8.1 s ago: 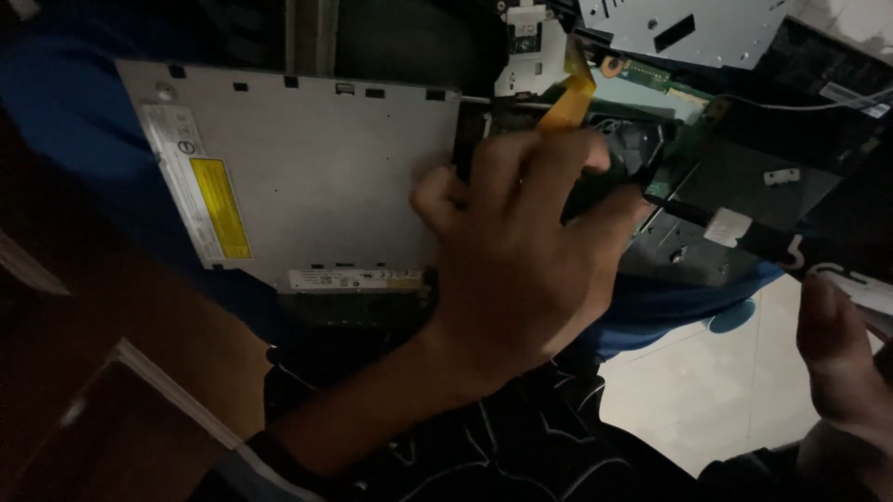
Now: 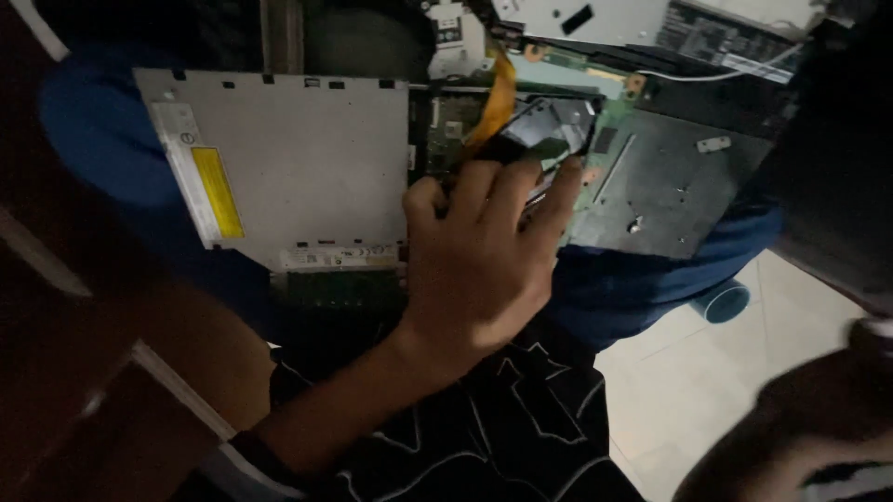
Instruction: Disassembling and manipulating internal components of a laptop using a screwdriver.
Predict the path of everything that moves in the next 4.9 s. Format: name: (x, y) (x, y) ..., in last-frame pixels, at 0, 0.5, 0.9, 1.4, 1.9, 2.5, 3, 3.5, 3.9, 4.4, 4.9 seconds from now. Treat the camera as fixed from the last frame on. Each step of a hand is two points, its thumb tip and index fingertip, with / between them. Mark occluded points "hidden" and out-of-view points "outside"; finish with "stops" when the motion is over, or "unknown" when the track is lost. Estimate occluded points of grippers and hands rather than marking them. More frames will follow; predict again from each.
black and white screwdriver: hidden (753, 355) (740, 356) (733, 354) (669, 328) (742, 351) (585, 244) (572, 238) (558, 237) (502, 229) (582, 265)
left hand: (544, 192)/(575, 170) (566, 232)/(599, 183) (579, 229)/(601, 183) (538, 232)/(545, 219) (411, 222)/(400, 230) (440, 151)/(459, 146) (422, 139)/(446, 115) (415, 117)/(434, 107) (407, 116)/(429, 109) (389, 122)/(422, 109) (403, 125)/(426, 106)
right hand: outside/(881, 330) (783, 362)/(770, 384) (770, 362)/(760, 378) (760, 364)/(754, 380) (697, 320)/(686, 329) (714, 325)/(735, 324) (583, 265)/(636, 250) (562, 274)/(614, 236) (549, 283)/(594, 239) (494, 258)/(532, 240) (576, 323)/(603, 290)

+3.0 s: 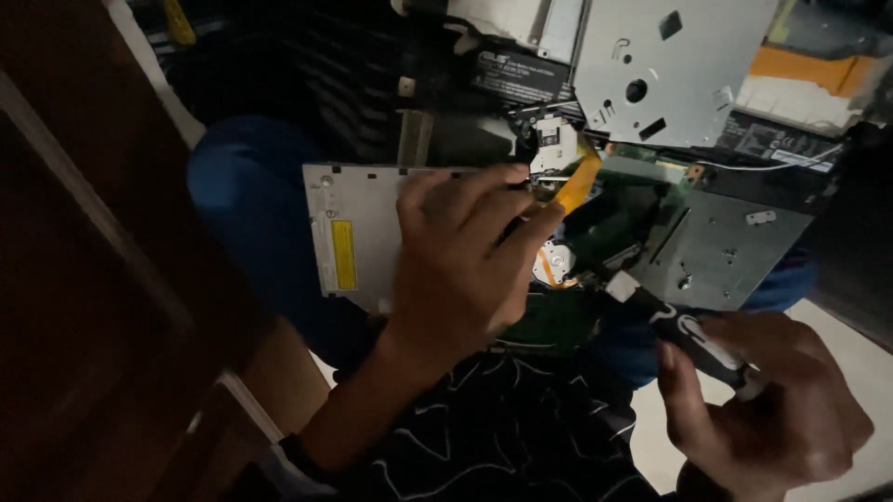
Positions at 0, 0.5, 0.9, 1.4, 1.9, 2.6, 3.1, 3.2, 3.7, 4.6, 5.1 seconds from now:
black and white screwdriver: (667, 321) (651, 311) (640, 311) (601, 308) (651, 328) (663, 337) (677, 341) (675, 344) (681, 425) (703, 489) (702, 496)
left hand: (532, 230)/(557, 216) (533, 217)/(549, 210) (524, 214)/(545, 212) (510, 219)/(542, 213) (518, 219)/(542, 209) (532, 216)/(556, 207) (540, 217)/(559, 206) (541, 220)/(563, 214) (598, 387)/(598, 375) (610, 487)/(612, 476) (608, 496)/(609, 487)
right hand: (666, 338)/(712, 329) (643, 341)/(688, 313) (632, 349)/(673, 316) (594, 332)/(628, 319) (648, 380)/(670, 351) (671, 365)/(720, 352) (681, 367)/(729, 368) (683, 372)/(731, 369) (697, 448)/(736, 438) outside/(755, 498) outside

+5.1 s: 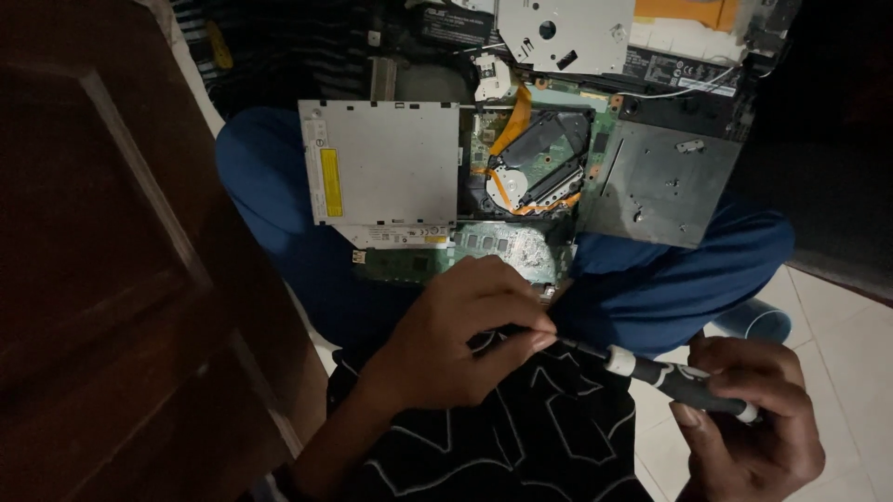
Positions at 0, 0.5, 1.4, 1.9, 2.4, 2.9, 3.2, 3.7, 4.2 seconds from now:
black and white screwdriver: (661, 376) (661, 374) (657, 364) (661, 361) (667, 359) (663, 356) (654, 341) (647, 302) (641, 290)
left hand: (549, 334)/(552, 333) (552, 342)/(557, 340) (551, 329)/(554, 330) (556, 326)/(556, 326) (565, 322)/(564, 323) (562, 319)/(561, 320) (551, 302)/(545, 298) (541, 263)/(541, 252) (535, 258)/(518, 245)
right hand: (678, 394)/(713, 378) (678, 393)/(706, 371) (675, 382)/(700, 361) (679, 380)/(704, 356) (685, 378)/(712, 357) (680, 375)/(708, 352) (671, 358)/(699, 337) (666, 311)/(694, 290) (661, 299)/(689, 279)

